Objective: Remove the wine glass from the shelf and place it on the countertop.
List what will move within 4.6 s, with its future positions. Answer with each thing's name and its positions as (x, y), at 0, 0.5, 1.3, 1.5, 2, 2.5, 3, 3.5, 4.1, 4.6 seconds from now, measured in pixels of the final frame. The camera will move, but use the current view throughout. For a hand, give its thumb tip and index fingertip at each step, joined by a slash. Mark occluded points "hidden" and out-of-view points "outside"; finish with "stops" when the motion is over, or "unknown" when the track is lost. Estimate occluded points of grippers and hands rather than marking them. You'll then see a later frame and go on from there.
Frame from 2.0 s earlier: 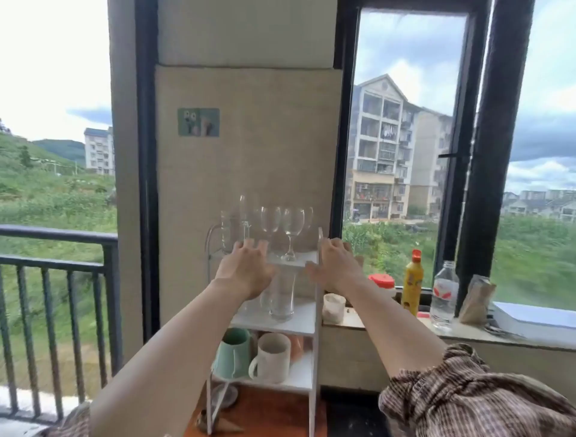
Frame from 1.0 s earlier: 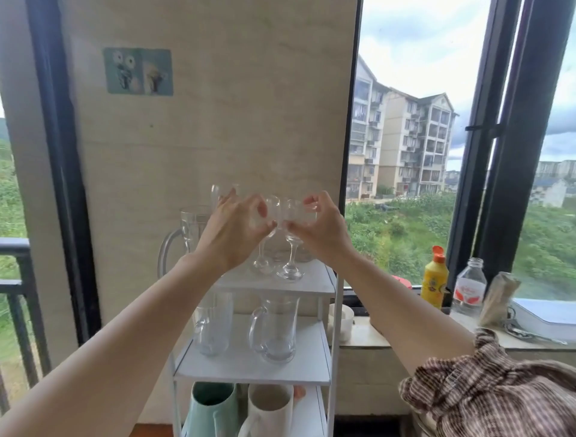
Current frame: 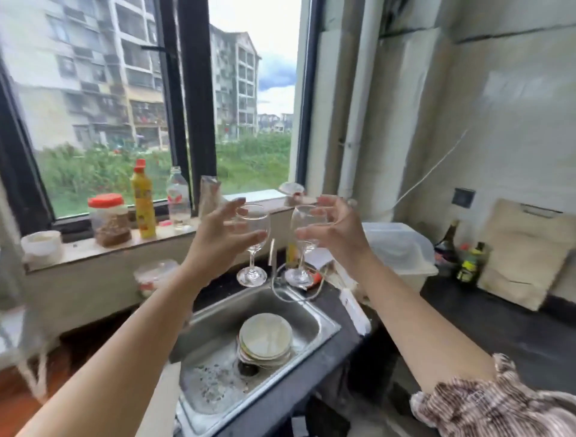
small wine glass: (253, 240) (468, 275) outside outside outside outside stops
small wine glass: (306, 240) (527, 293) outside outside outside outside stops
left hand: (269, 236)/(248, 196) (499, 274)/(477, 248) outside outside outside outside outside (573, 276)/(563, 266) (441, 288)/(422, 272) (237, 312)/(211, 296)
right hand: (295, 235)/(310, 202) (527, 286)/(541, 262) outside outside outside outside outside outside (460, 286)/(450, 270) (260, 304)/(252, 278)

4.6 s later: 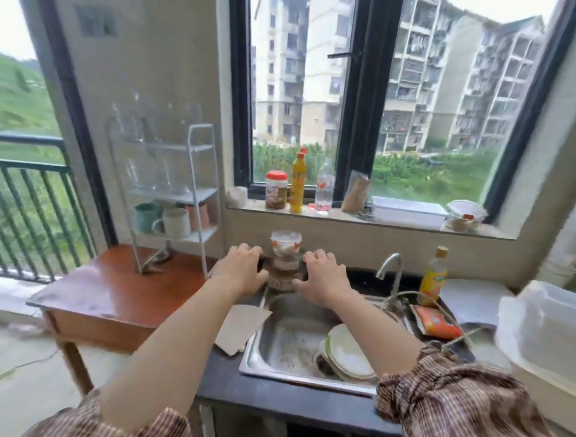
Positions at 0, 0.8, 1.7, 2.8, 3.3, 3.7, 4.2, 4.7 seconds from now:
small wine glass: hidden (163, 108) (174, 117) (221, 133) (373, 266) outside hidden hidden
small wine glass: hidden (178, 110) (190, 117) (246, 132) (440, 296) outside hidden hidden
left hand: (265, 269)/(260, 250) (175, 131)/(176, 122) (181, 114)/(171, 103) (231, 131)/(224, 115) (390, 271)/(383, 228) outside unknown
right hand: (293, 278)/(304, 257) (194, 136)/(205, 127) (183, 114)/(198, 112) (241, 125)/(261, 120) (429, 283)/(470, 275) outside unknown

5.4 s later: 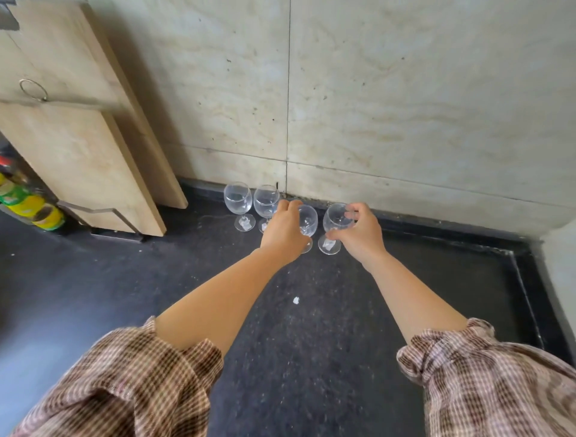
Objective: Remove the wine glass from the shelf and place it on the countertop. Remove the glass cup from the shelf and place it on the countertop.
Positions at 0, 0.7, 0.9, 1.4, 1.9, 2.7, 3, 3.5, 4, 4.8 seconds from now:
left hand: (303, 239)/(298, 205) (296, 223)/(293, 187) (296, 224)/(293, 185) (252, 243)/(245, 214) outside unknown
right hand: (325, 233)/(343, 208) (319, 229)/(334, 203) (319, 229)/(333, 202) (274, 228)/(286, 213) outside unknown

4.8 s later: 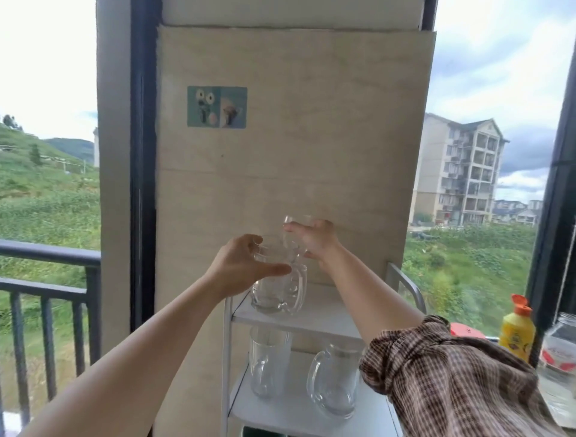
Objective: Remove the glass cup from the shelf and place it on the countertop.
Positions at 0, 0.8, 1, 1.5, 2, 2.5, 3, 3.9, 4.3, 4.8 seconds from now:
large wine glass: (298, 243) (526, 298) outside hidden hidden hidden hidden hidden hidden hidden
faceted glass beer mug: (276, 281) (430, 334) outside hidden hidden hidden hidden hidden hidden hidden
left hand: (290, 267)/(261, 236) (476, 336)/(408, 264) outside unknown
right hand: (281, 224)/(291, 227) (522, 248)/(507, 251) outside unknown

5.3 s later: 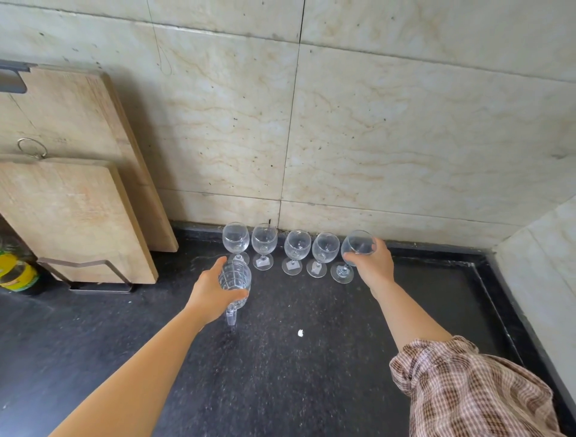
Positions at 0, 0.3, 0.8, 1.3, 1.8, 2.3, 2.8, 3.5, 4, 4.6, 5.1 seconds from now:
left hand: (248, 289)/(223, 254) (248, 290)/(219, 252) (120, 347)/(110, 323) unknown
right hand: (345, 254)/(368, 237) (332, 253)/(353, 233) (170, 323)/(178, 284) unknown

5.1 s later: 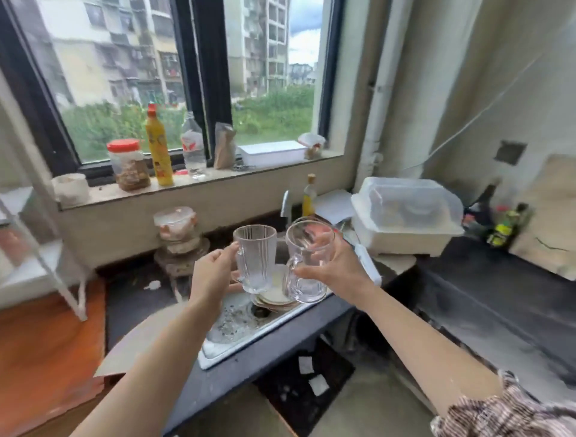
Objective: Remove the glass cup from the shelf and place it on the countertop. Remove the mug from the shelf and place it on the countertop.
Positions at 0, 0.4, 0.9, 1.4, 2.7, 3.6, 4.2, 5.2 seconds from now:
ribbed glass mug: (255, 259) (447, 271) outside outside outside outside outside hidden
smooth curved glass mug: (308, 259) (500, 288) outside outside outside outside outside hidden
left hand: (239, 242)/(243, 255) (438, 252)/(438, 257) outside outside outside outside outside (315, 288)/(297, 290)
right hand: (291, 272)/(310, 244) (486, 291)/(509, 274) outside outside outside outside outside (355, 269)/(346, 251)

